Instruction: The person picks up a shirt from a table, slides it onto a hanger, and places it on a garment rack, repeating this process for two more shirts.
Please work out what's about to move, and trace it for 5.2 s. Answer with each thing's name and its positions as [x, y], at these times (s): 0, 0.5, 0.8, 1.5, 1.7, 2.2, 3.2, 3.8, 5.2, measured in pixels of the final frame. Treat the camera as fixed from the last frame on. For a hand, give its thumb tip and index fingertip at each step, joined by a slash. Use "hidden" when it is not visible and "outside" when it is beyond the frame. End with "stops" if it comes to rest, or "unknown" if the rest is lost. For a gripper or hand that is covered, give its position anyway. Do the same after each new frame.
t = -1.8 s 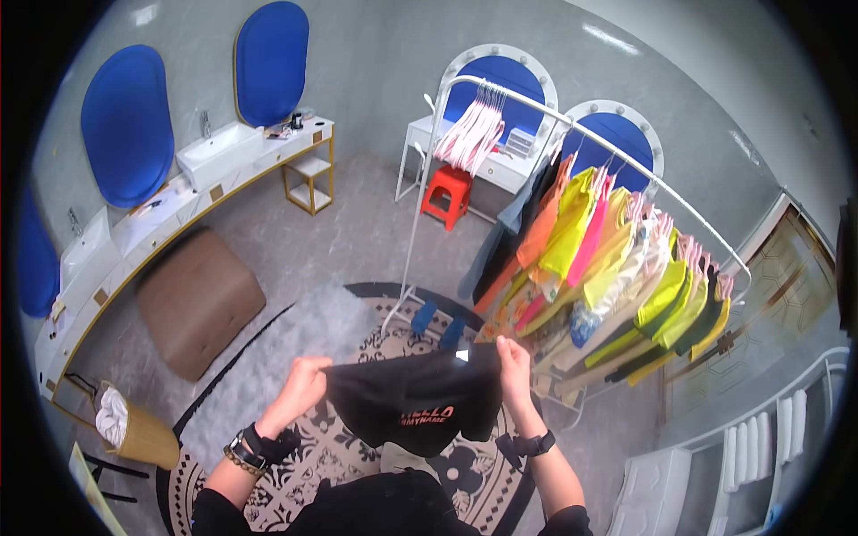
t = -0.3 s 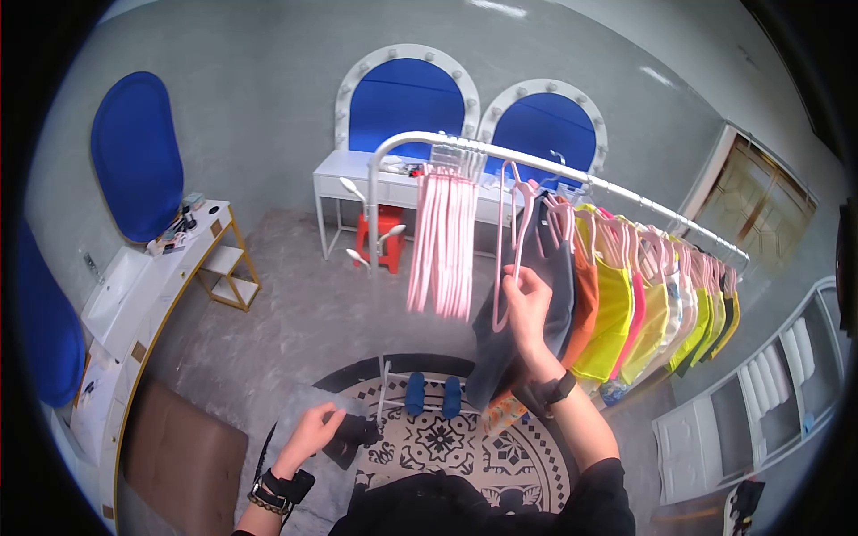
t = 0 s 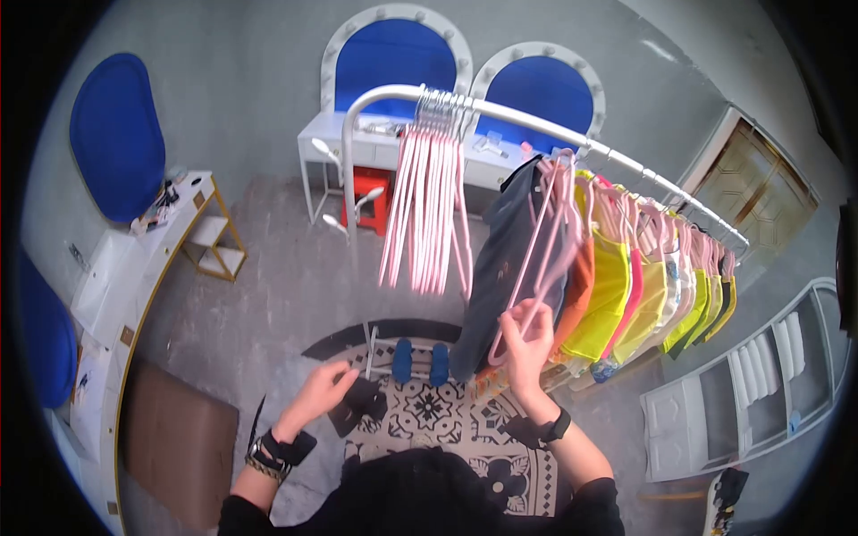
black T-shirt with HELLO print: [359, 403] [383, 389] [381, 377] [382, 385] [379, 390] [372, 379] [397, 392] [401, 411] [406, 392]
pink plastic hanger: [540, 261] [548, 327] [463, 388] [441, 388] [438, 383] [437, 375] [441, 378] [441, 381] [375, 367]
left hand: [356, 373]/[343, 381] [376, 367]/[367, 363] [377, 352]/[377, 347] [380, 347]/[380, 340] [371, 349]/[369, 341] [367, 346]/[365, 339] [397, 358]/[402, 351] [418, 385]/[431, 376] [339, 366]/[329, 361]
right hand: [509, 312]/[523, 301] [537, 373]/[534, 364] [487, 412]/[490, 420] [454, 404]/[457, 410] [446, 398]/[451, 403] [442, 388]/[444, 392] [455, 389]/[460, 393] [426, 394]/[430, 389] [482, 384]/[486, 375]

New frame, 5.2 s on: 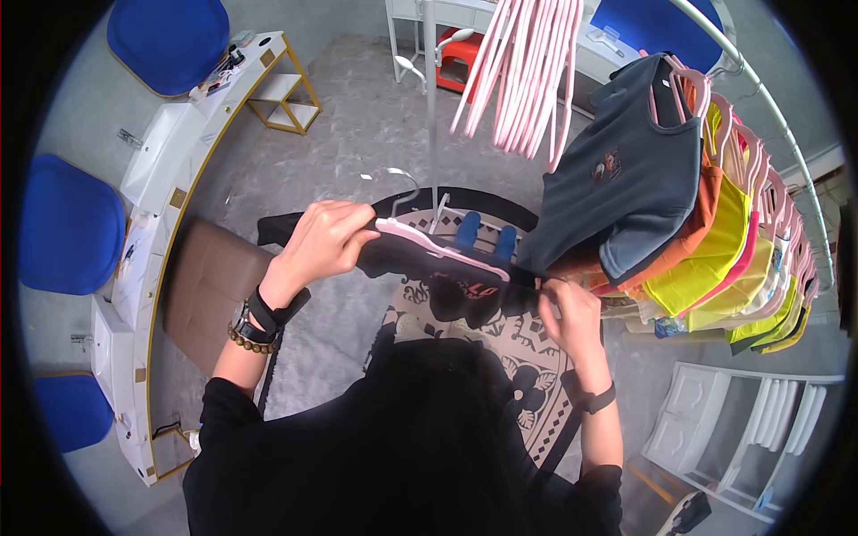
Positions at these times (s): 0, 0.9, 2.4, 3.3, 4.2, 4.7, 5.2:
black T-shirt with HELLO print: [449, 281] [447, 273] [492, 293] [484, 290] [476, 295] [467, 274] [509, 277]
pink plastic hanger: [418, 241] [498, 278] [495, 256] [484, 249] [504, 263] [547, 283] [562, 248]
left hand: [372, 232]/[360, 224] [346, 222]/[359, 214] [475, 239]/[473, 235] [475, 237]/[468, 240] [434, 249]/[455, 208] [377, 219]/[377, 212] [418, 265]/[427, 250]
right hand: [544, 296]/[552, 287] [525, 298]/[529, 288] [593, 318]/[601, 320] [572, 310]/[581, 299] [541, 295]/[546, 290] [585, 312]/[594, 301] [565, 350]/[579, 304]

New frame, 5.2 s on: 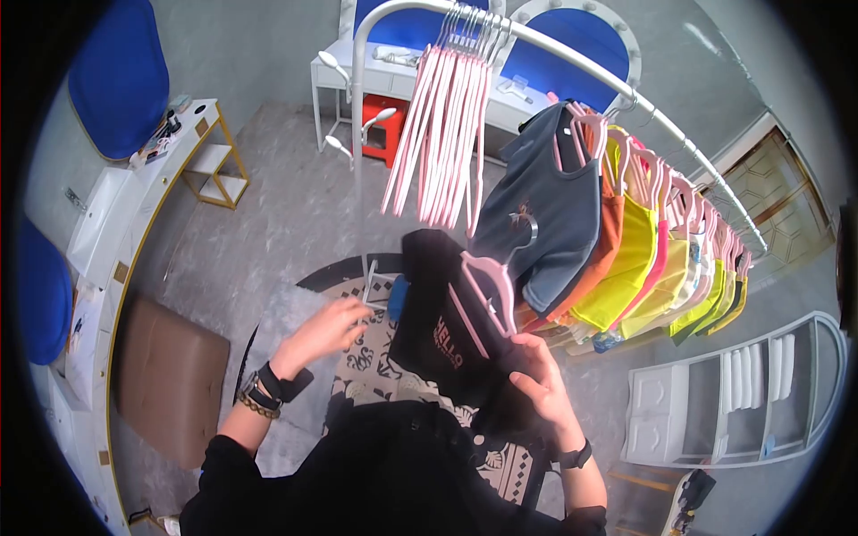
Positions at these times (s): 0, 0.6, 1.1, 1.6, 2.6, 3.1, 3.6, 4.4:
black T-shirt with HELLO print: [446, 328] [519, 220] [496, 213] stops
pink plastic hanger: [488, 295] [560, 121] stops
left hand: [364, 330]/[370, 316] [345, 358]/[351, 346] [348, 376]/[355, 366] [484, 494]/[488, 489] outside outside unknown
right hand: [508, 379]/[512, 338] [569, 199]/[589, 160] [538, 315]/[555, 297] outside/[528, 535] outside outside unknown

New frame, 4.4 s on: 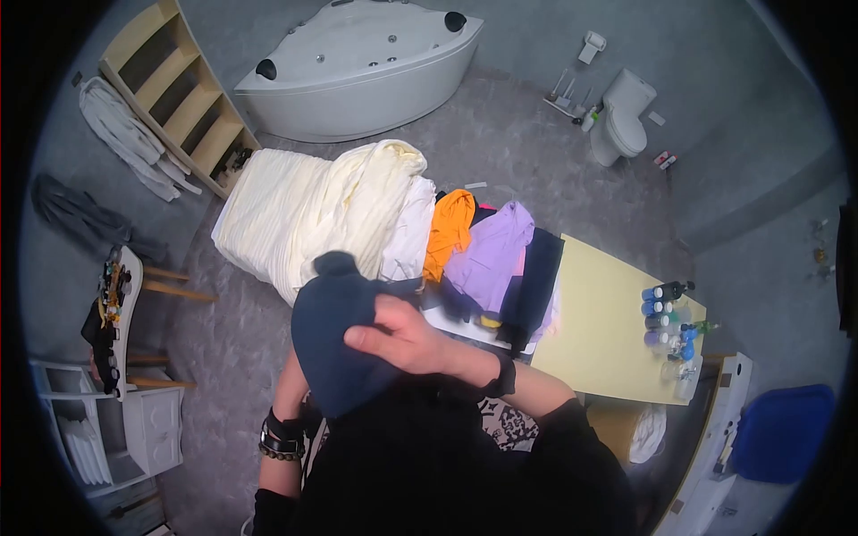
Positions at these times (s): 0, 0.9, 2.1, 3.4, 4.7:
navy blue shirt: [338, 335] [209, 454] outside hidden hidden
left hand: [338, 331]/[340, 308] [180, 499]/[182, 494] outside outside unknown
right hand: [347, 336]/[338, 321] [230, 301]/[229, 312] outside unknown

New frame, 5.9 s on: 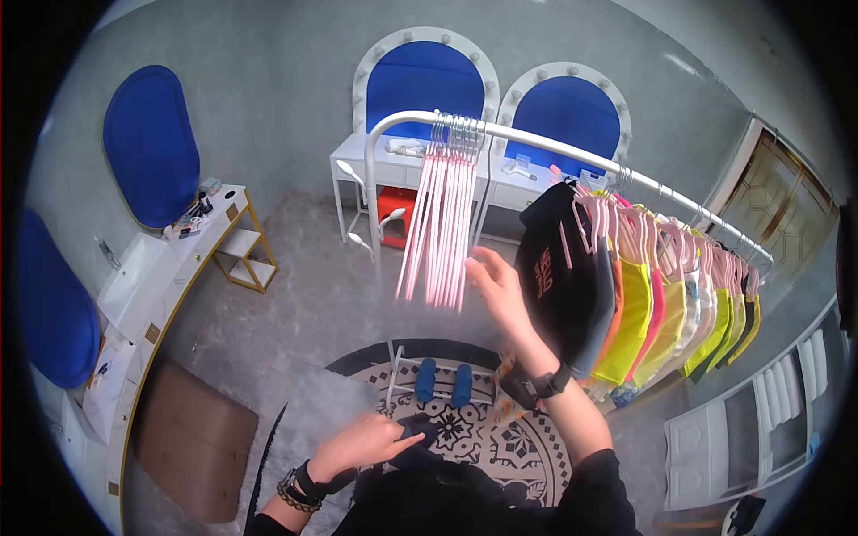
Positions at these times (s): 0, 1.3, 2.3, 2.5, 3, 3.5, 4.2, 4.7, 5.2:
navy blue shirt: [416, 434] [426, 406] [417, 403] [418, 412] [429, 416] [451, 431] [357, 514] outside [453, 520]
pink plastic hanger: [468, 228] [523, 319] [493, 401] [494, 403] [490, 405] [484, 413] [425, 493] [459, 520] [524, 495]
left hand: [422, 441]/[383, 445] [442, 371]/[441, 365] [433, 377]/[431, 372] [429, 383]/[429, 376] [432, 397]/[429, 386] [434, 417]/[428, 409] [387, 494]/[383, 489] [427, 519]/[410, 511] [463, 505]/[454, 501]
right hand: [469, 260]/[469, 251] [530, 369]/[531, 370] [532, 407]/[526, 412] [531, 409]/[524, 410] [528, 404]/[517, 408] [509, 403]/[503, 406] [419, 491]/[420, 486] [448, 512]/[449, 505] [472, 504]/[475, 482]

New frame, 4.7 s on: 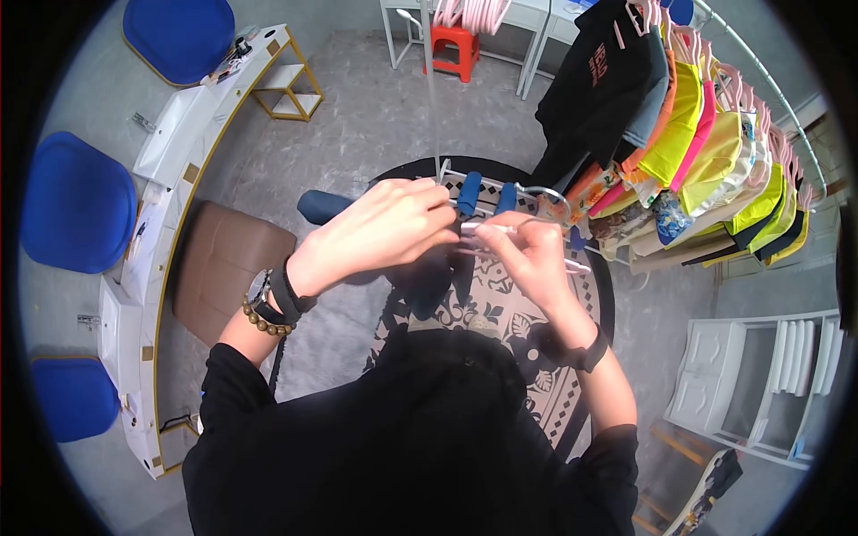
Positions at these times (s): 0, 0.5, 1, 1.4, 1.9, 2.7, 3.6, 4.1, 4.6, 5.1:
navy blue shirt: [422, 279] [481, 259] [460, 243] [449, 254] [503, 231] [480, 228] [516, 254] [520, 254] [512, 248] [514, 245]
pink plastic hanger: [489, 241] [571, 205] [555, 190] [497, 198] [481, 196] [586, 231] [556, 217] [552, 215] [545, 212] [536, 199]
left hand: [450, 240]/[431, 225] [496, 211]/[487, 196] [487, 192]/[476, 175] [424, 190]/[420, 177] [415, 183]/[414, 174] [356, 168]/[368, 157] [530, 209]/[530, 197] [525, 204]/[523, 197] [520, 203]/[514, 196] [511, 189]/[511, 181]
right hand: [477, 231]/[479, 232] [504, 260]/[512, 228] [476, 278]/[487, 272] [557, 286]/[570, 284] [614, 279]/[628, 277] [613, 250]/[627, 254] [596, 245]/[601, 243] [585, 241]/[587, 235] [576, 241]/[583, 237] [609, 254]/[623, 231]

